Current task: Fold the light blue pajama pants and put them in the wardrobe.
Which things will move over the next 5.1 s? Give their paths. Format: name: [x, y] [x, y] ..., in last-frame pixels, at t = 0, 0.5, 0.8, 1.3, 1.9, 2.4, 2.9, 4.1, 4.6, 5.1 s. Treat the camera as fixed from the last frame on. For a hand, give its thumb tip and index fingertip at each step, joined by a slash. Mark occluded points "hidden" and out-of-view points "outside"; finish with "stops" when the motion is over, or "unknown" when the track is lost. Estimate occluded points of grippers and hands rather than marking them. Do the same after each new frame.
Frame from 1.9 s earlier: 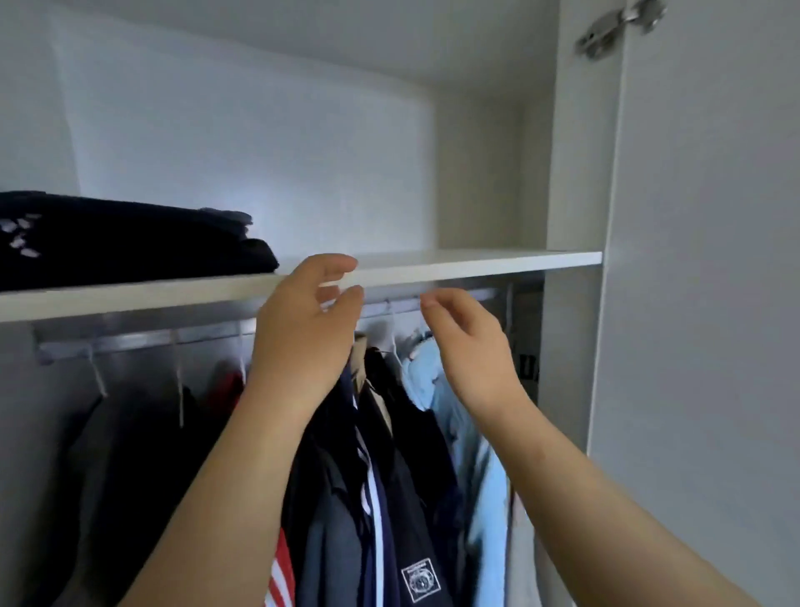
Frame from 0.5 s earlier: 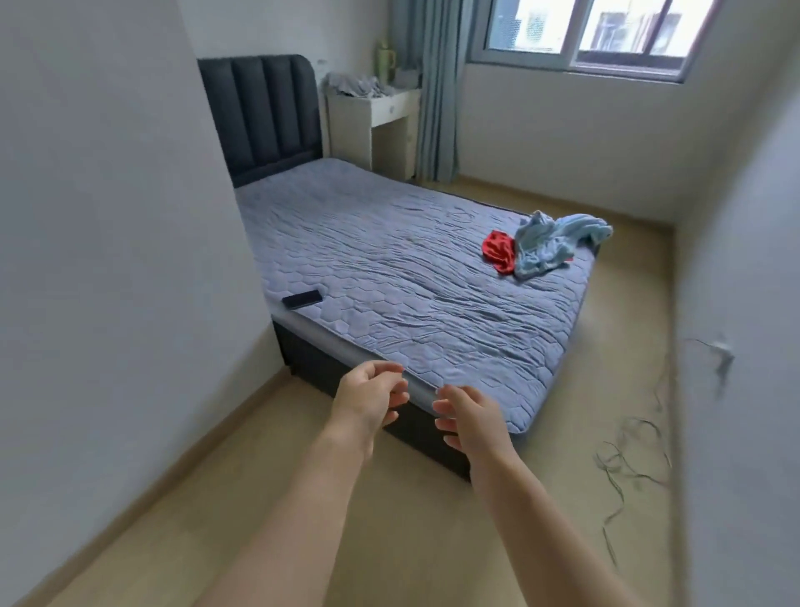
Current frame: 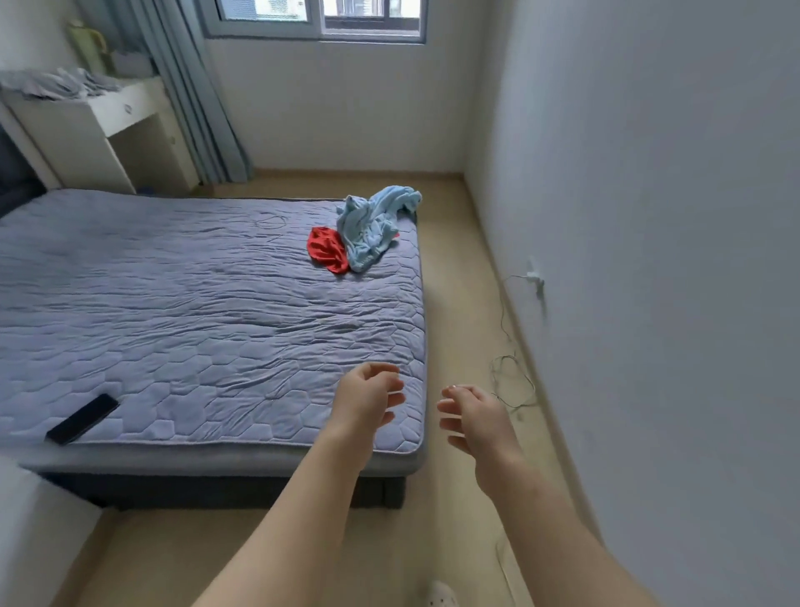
light blue pajama pants: [371, 225] [371, 225] [371, 225] [371, 225] [371, 225] [371, 225] [371, 225] [384, 203] [338, 135] [315, 25]
left hand: [391, 373]/[402, 369] [484, 252]/[493, 247] [494, 203]/[500, 199] [468, 148]/[473, 144] [423, 140]/[425, 135] [379, 162]/[382, 156] [365, 206]/[366, 203] [361, 210]/[361, 209] [319, 79]/[318, 75] outside
right hand: [449, 386]/[438, 393] [533, 266]/[527, 268] [532, 218]/[526, 222] [494, 158]/[490, 160] [447, 143]/[447, 143] [404, 155]/[404, 156] [382, 196]/[381, 198] [376, 200]/[372, 202] [338, 75]/[336, 73] outside

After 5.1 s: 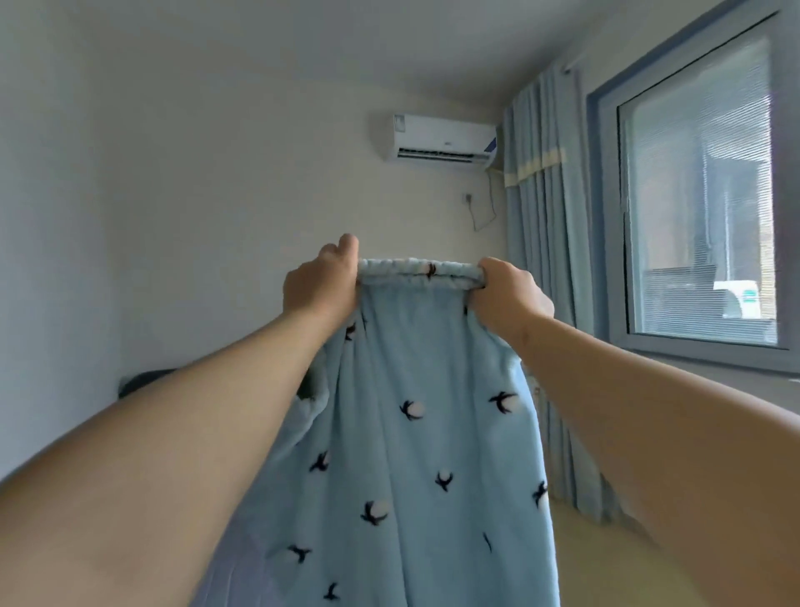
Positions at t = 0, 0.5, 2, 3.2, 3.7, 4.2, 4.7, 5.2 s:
light blue pajama pants: [419, 438] [408, 480] [386, 493] [344, 513] [369, 529] [370, 537] [309, 517] [285, 513]
left hand: [340, 269]/[344, 254] [379, 372]/[369, 364] [296, 361]/[305, 351] [214, 322]/[237, 345] [330, 398]/[329, 397] [339, 434]/[341, 410] [254, 396]/[280, 365] [162, 382]/[173, 379]
right hand: [490, 293]/[479, 290] [461, 379]/[456, 370] [456, 383]/[451, 373] [426, 457]/[432, 449] [375, 410]/[364, 403] [375, 402]/[360, 402] [336, 464]/[334, 430] [326, 374]/[339, 373]

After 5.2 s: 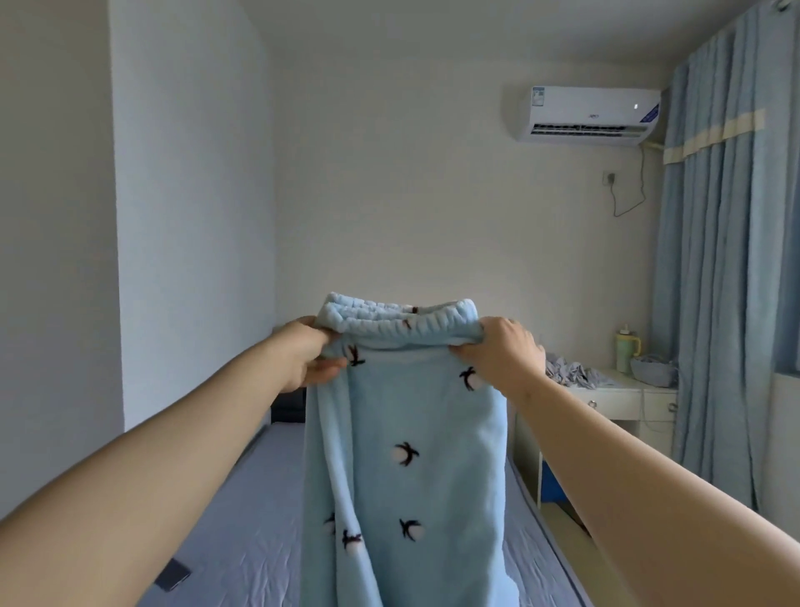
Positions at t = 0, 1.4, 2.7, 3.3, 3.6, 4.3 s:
light blue pajama pants: [410, 457] [381, 428] outside outside outside outside
left hand: [336, 330]/[342, 329] [295, 273]/[286, 284] outside/[189, 601] outside [274, 572]/[265, 548] outside
right hand: [461, 344]/[472, 345] [442, 289]/[432, 280] outside outside [341, 574]/[368, 548] outside

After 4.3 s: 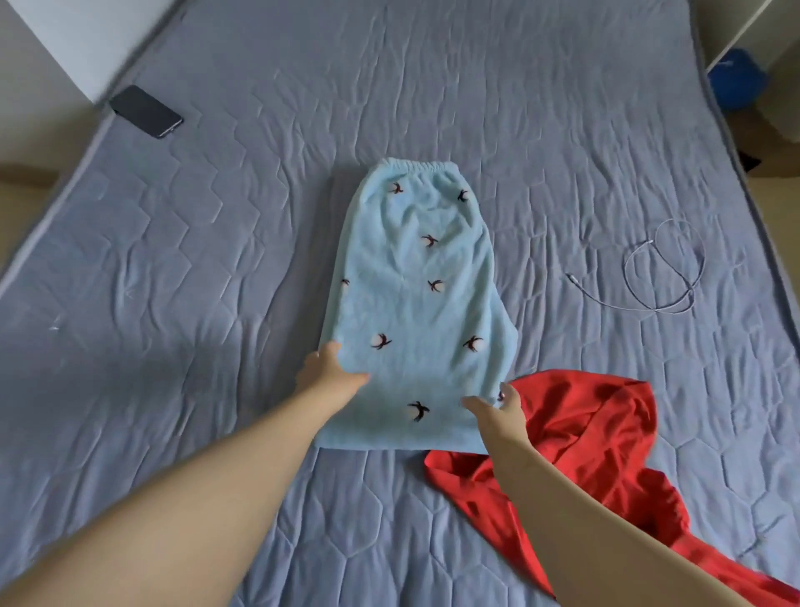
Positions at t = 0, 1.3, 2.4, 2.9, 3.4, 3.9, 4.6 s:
light blue pajama pants: [419, 319] [407, 456] hidden hidden outside [270, 580] [288, 596]
left hand: [367, 371]/[334, 344] [284, 448]/[269, 438] unknown
right hand: [462, 397]/[495, 379] [520, 511]/[531, 508] unknown

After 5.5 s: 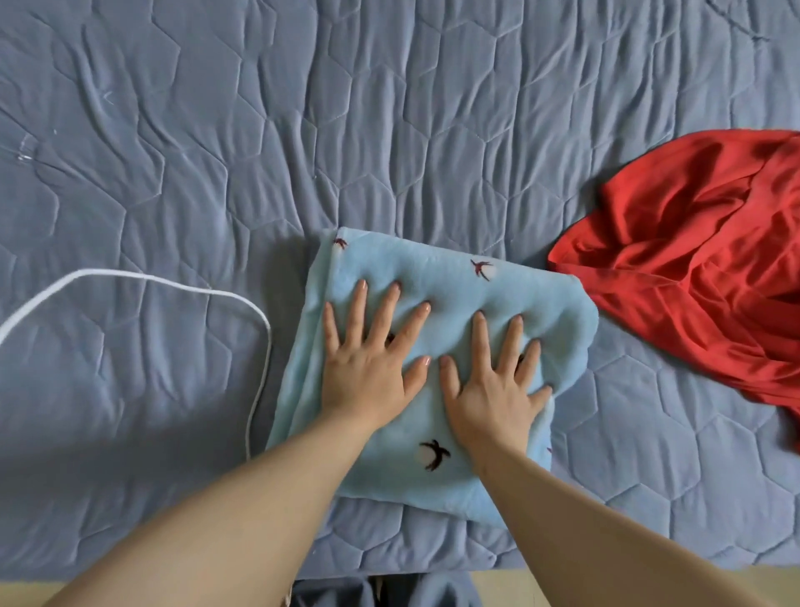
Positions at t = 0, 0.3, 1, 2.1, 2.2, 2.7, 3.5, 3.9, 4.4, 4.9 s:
left hand: [422, 354]/[415, 305] [420, 350]/[414, 304] [374, 355]/[316, 319] unknown
right hand: [446, 356]/[480, 311] [441, 352]/[472, 311] [485, 388]/[542, 367] unknown

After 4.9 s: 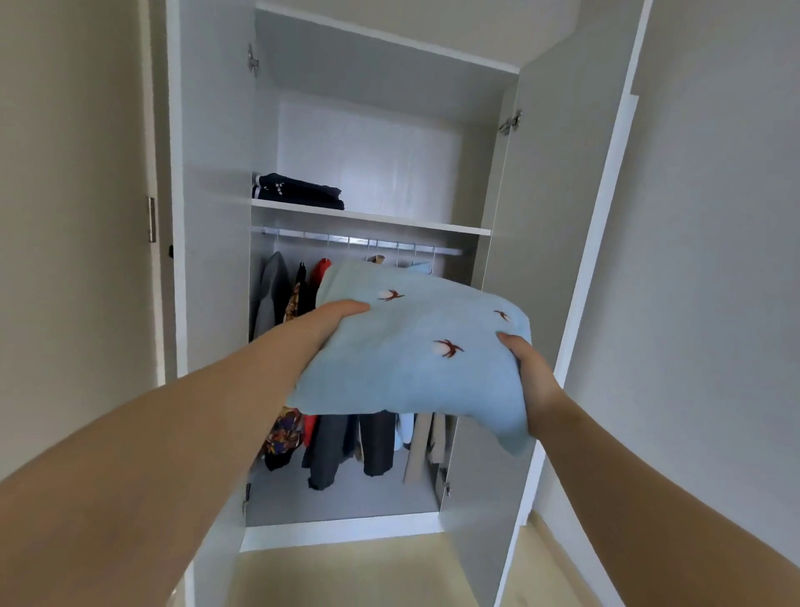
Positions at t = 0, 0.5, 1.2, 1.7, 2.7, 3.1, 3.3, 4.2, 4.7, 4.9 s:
light blue pajama pants: [419, 347] [387, 299] [406, 227] [391, 202] [382, 207] [384, 203] [382, 203] [378, 201] [360, 201] [360, 201]
left hand: [373, 308]/[365, 327] [363, 283]/[360, 292] [377, 211]/[380, 218] [366, 186]/[368, 191] [368, 176]/[361, 165] [389, 212]/[389, 194] [382, 217]/[386, 197] [374, 206]/[375, 195] [390, 213]/[390, 215] [413, 249]/[414, 246]
right hand: [496, 335]/[482, 338] [439, 294]/[432, 299] [439, 221]/[429, 221] [424, 196]/[417, 195] [398, 209]/[397, 203] [390, 197]/[390, 193] [390, 213]/[385, 198] [393, 209]/[392, 197] [402, 223]/[397, 218] [431, 254]/[426, 248]

